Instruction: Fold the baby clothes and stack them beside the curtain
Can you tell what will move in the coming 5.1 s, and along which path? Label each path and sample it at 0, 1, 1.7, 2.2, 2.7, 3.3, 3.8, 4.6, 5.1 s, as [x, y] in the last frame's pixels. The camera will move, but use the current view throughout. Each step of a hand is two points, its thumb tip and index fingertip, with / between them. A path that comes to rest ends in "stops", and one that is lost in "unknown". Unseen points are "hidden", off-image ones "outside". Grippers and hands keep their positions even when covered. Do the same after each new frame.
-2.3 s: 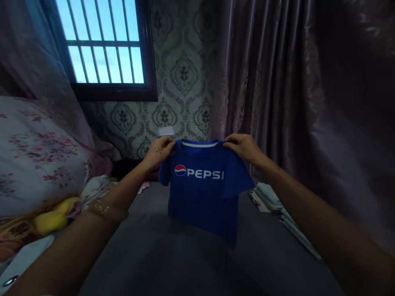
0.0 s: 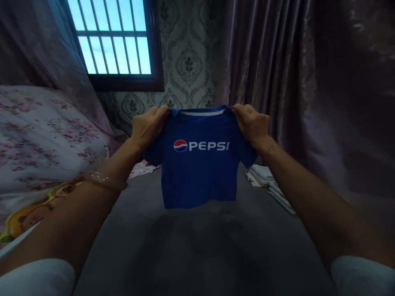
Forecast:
blue Pepsi T-shirt: [200, 160] [196, 207] stops
left hand: [168, 115]/[168, 113] [179, 165]/[179, 166] [181, 172]/[181, 174] [181, 171]/[177, 175] [171, 177]/[169, 179] [170, 175]/[166, 175] [167, 178]/[163, 180] [187, 181]/[185, 178] [185, 180]/[184, 176]
right hand: [233, 111]/[234, 110] [211, 162]/[212, 163] [207, 171]/[208, 173] [210, 168]/[210, 172] [223, 177]/[225, 181] [223, 174]/[224, 175] [226, 179]/[229, 181] [217, 180]/[220, 177] [228, 183]/[232, 187]

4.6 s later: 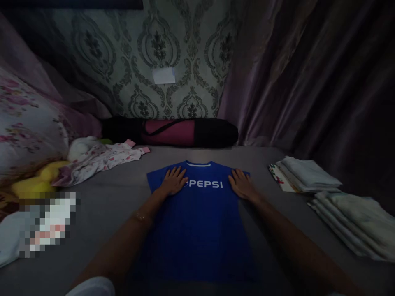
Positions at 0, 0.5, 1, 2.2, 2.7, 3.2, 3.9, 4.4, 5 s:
left hand: [187, 178]/[185, 170] [185, 176]/[183, 168] [144, 181]/[142, 188] [136, 219]/[135, 218] [148, 266]/[147, 249] unknown
right hand: [230, 177]/[233, 171] [247, 185]/[252, 189] [240, 185]/[241, 184] [263, 241]/[260, 247] [255, 276]/[251, 260] [251, 264]/[249, 239] [264, 272]/[256, 244] [267, 272]/[258, 255] [271, 282]/[258, 262]

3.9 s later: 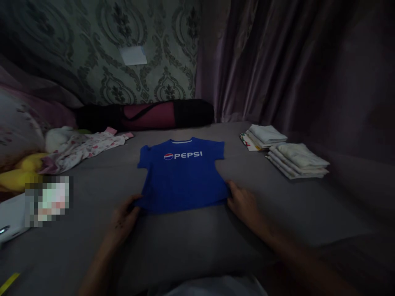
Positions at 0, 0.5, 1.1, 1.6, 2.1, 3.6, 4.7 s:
left hand: [139, 205]/[142, 197] [132, 212]/[136, 200] [130, 217]/[139, 208] [137, 218]/[154, 202] [133, 214]/[143, 205] [176, 153]/[171, 149] [231, 150]/[222, 149]
right hand: [231, 197]/[227, 184] [233, 196]/[228, 190] [235, 201]/[228, 193] [198, 176]/[198, 167] [198, 170]/[198, 162] [201, 141]/[202, 140] [228, 195]/[230, 197]

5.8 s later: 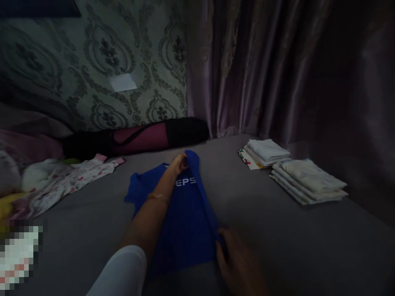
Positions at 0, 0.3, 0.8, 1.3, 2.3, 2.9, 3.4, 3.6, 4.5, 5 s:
blue Pepsi T-shirt: [179, 212] [176, 214] [175, 214] [176, 213] [167, 211] stops
right hand: [220, 243]/[215, 234] [212, 250]/[204, 241] [206, 259]/[201, 239] [214, 260]/[203, 251] [185, 173]/[188, 165] [179, 174]/[181, 167] [178, 184]/[179, 174] [179, 184]/[179, 175] [183, 223]/[181, 205] [187, 267]/[177, 239]

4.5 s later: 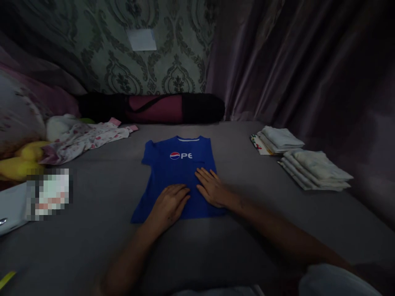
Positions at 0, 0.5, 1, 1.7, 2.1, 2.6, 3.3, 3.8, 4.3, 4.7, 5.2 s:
blue Pepsi T-shirt: [182, 175] [182, 175] [180, 181] [180, 179] [186, 178] [193, 177] [191, 176] stops
left hand: [187, 196]/[190, 190] [151, 181]/[151, 183] [152, 186]/[149, 191] [148, 181]/[149, 195] [157, 183]/[158, 190] [177, 197]/[178, 191] [175, 194]/[179, 193] [183, 208]/[183, 187] [163, 182]/[168, 177] [156, 179]/[162, 177] [150, 178]/[157, 175]
right hand: [197, 187]/[194, 174] [201, 218]/[192, 198] [148, 152]/[150, 158] [145, 145]/[146, 145] [173, 135]/[170, 136] [189, 145]/[189, 147] [185, 142]/[182, 137] [164, 146]/[168, 140] [164, 146]/[168, 139] unknown

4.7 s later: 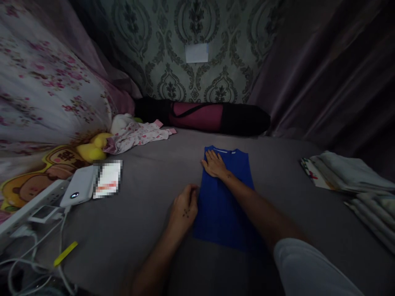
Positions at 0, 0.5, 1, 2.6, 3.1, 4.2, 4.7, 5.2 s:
blue Pepsi T-shirt: [227, 194] [227, 194] [227, 194] [231, 194] [236, 180] [231, 174] stops
left hand: [195, 191]/[199, 188] [190, 188]/[195, 186] [188, 188]/[193, 184] [204, 239]/[212, 236] [220, 197]/[220, 199] [225, 188]/[224, 178] [215, 203]/[216, 181] [202, 195]/[212, 193]

